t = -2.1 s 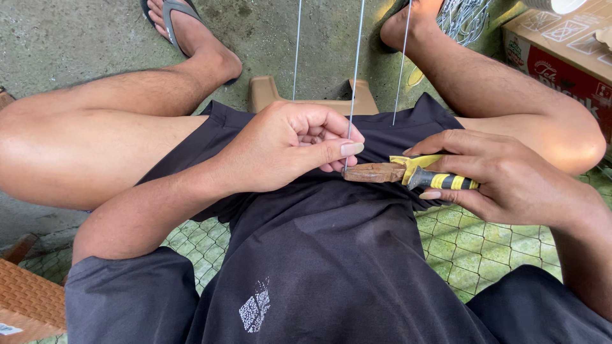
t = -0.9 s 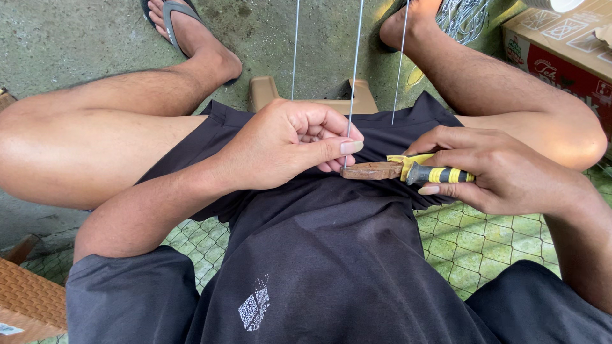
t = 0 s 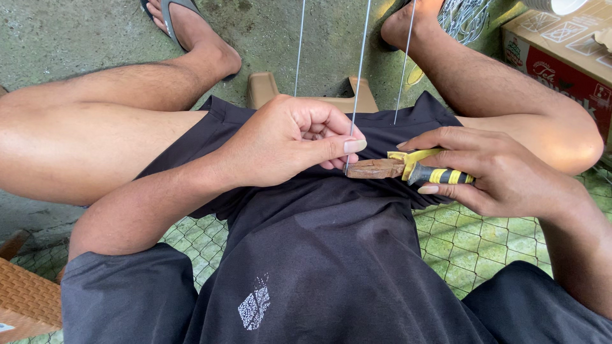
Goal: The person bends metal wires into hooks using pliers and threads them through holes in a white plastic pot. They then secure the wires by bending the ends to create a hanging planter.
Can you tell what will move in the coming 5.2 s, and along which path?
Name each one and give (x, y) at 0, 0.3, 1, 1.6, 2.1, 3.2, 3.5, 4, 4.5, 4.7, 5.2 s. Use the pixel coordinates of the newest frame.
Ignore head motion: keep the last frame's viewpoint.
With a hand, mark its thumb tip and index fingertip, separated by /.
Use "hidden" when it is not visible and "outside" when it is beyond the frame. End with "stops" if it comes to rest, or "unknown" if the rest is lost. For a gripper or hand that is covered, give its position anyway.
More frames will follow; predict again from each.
rusty pliers with yellow-black handles: (405, 168) (403, 167) (406, 169) (415, 169) (425, 157) (406, 172) (406, 172) (411, 171) stops
thin metal wire: (360, 76) (356, 73) (361, 72) (389, 69) (386, 67) (377, 73) (376, 72) (389, 68) (390, 70) (386, 72) (394, 67)
left hand: (351, 143)/(359, 145) (348, 141)/(356, 142) (353, 139)/(362, 142) (382, 142)/(380, 151) (384, 138)/(378, 147) (374, 145)/(369, 152) (374, 147)/(370, 154) (382, 149)/(375, 157) (382, 149)/(376, 155) (380, 150)/(374, 156) (385, 148)/(380, 155)
right hand: (427, 196)/(414, 170) (428, 195)/(414, 169) (441, 189)/(418, 151) (447, 158)/(453, 135) (466, 130)/(480, 134) (440, 175)/(447, 197) (439, 174)/(444, 196) (429, 192)/(444, 192) (446, 190)/(447, 197) (438, 188)/(445, 200) (434, 193)/(446, 189)

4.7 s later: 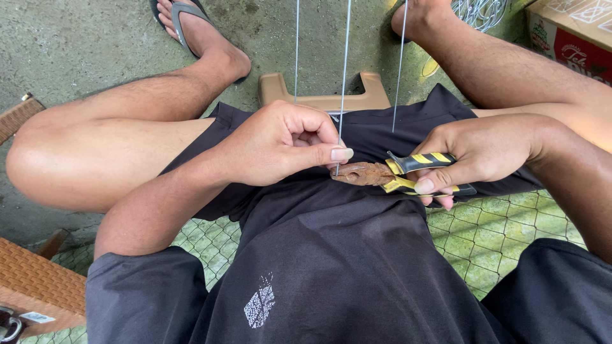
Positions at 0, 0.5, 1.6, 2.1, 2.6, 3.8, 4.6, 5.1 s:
rusty pliers with yellow-black handles: (392, 175) (393, 173) (451, 85) outside outside outside outside outside
thin metal wire: (344, 76) (354, 68) (392, 4) outside hidden outside (294, 8) (294, 8)
thin metal wire: (400, 65) (400, 65) (400, 65) (400, 65) (400, 65) outside outside (378, 6)
left hand: (341, 157)/(338, 163) (344, 155)/(343, 161) (349, 150)/(350, 157) (340, 184)/(349, 172) (333, 212)/(346, 196) (324, 131)/(343, 102) (380, 143)/(382, 92) (379, 154)/(399, 135)
right hand: (414, 194)/(426, 206) (410, 199)/(427, 194) (505, 134)/(502, 107) outside (392, 45)/(358, 6) (427, 15)/(410, 23) (401, 47)/(415, 51) unknown

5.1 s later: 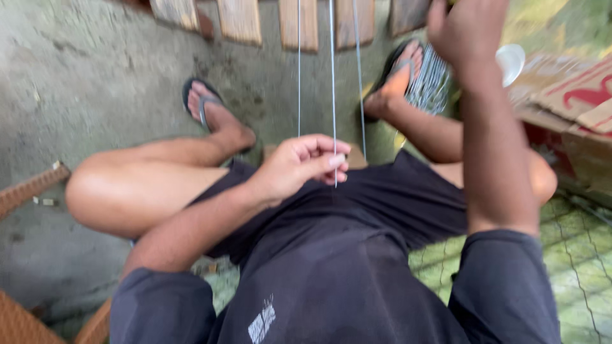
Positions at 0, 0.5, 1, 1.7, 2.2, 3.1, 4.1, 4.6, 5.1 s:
rusty pliers with yellow-black handles: (427, 51) (411, 127) (398, 192) (396, 191) (395, 192) (397, 190) (391, 197) stops
thin metal wire: (334, 91) (319, 102) (324, 99) (328, 99) (328, 101) (331, 97) stops
left hand: (334, 156)/(346, 149) (322, 155)/(334, 151) (327, 158)/(335, 157) (332, 158)/(340, 161) (332, 158)/(340, 162) (335, 157)/(342, 161) (336, 154)/(338, 165) stops

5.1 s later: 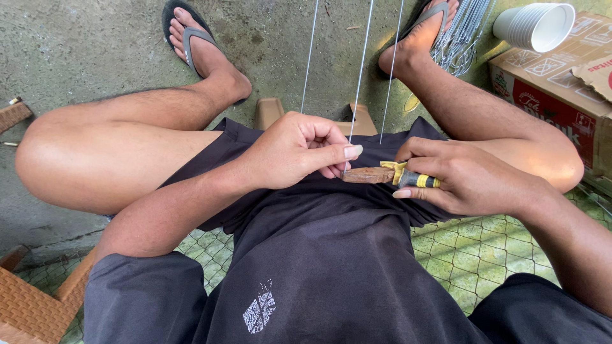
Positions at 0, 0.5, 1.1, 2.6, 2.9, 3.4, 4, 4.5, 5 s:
rusty pliers with yellow-black handles: (397, 176) (397, 175) (397, 165) (390, 173) (396, 171) (393, 167) (393, 158) (391, 160) outside
thin metal wire: (360, 81) (361, 75) (360, 70) (354, 58) (359, 53) (362, 44) (361, 50) (365, 48) (369, 5)
left hand: (351, 150)/(349, 160) (352, 150)/(349, 160) (352, 146)/(350, 155) (343, 141)/(347, 145) (347, 143)/(347, 151) (350, 140)/(346, 150) (348, 141)/(344, 148) (348, 143)/(344, 150) (346, 155)/(347, 152)
right hand: (402, 200)/(402, 181) (409, 194)/(414, 174) (417, 176)/(421, 160) (406, 176)/(428, 194) (408, 170)/(426, 197) (409, 192)/(430, 185) (398, 184)/(403, 166) (399, 184)/(407, 163) outside

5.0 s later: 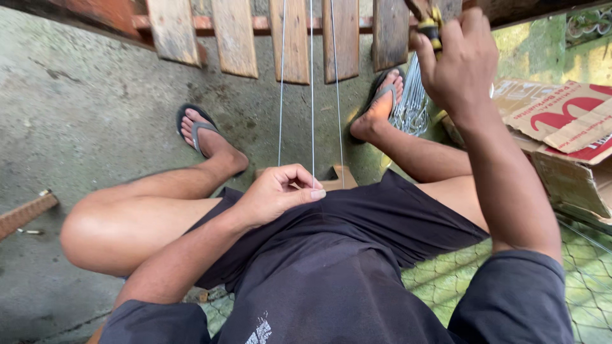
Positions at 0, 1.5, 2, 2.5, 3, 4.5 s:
rusty pliers with yellow-black handles: (427, 23) (434, 4) stops
thin metal wire: (281, 81) (281, 81) (281, 81) (281, 81) (281, 81) (371, 35)
thin metal wire: (313, 96) (299, 47) (278, 81) (289, 56) stops
thin metal wire: (338, 91) (350, 45) (356, 90) (337, 72) (331, 60) (332, 79)
left hand: (317, 192)/(318, 191) (305, 171)/(311, 161) (292, 153)/(285, 132) (317, 155)/(323, 147) (321, 160)/(332, 154) (333, 161)/(341, 151)
right hand: (416, 43)/(439, 39) (339, 109)/(337, 81) (338, 109)/(337, 108) (319, 113)/(315, 107) (346, 119)/(342, 115) (371, 113)/(374, 102)

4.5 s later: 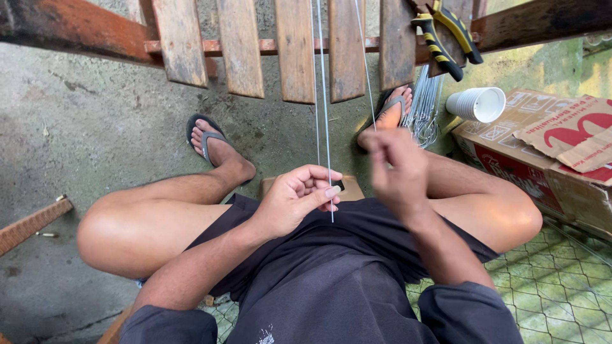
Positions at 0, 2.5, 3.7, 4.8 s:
rusty pliers with yellow-black handles: (440, 27) hidden (382, 247) (378, 246)
thin metal wire: (366, 67) (350, 168) stops
thin metal wire: (326, 110) (335, 172) (336, 184) (336, 181)
left hand: (329, 190)/(337, 178) (333, 215)/(345, 214) (336, 232)/(340, 235) (336, 229)/(335, 238)

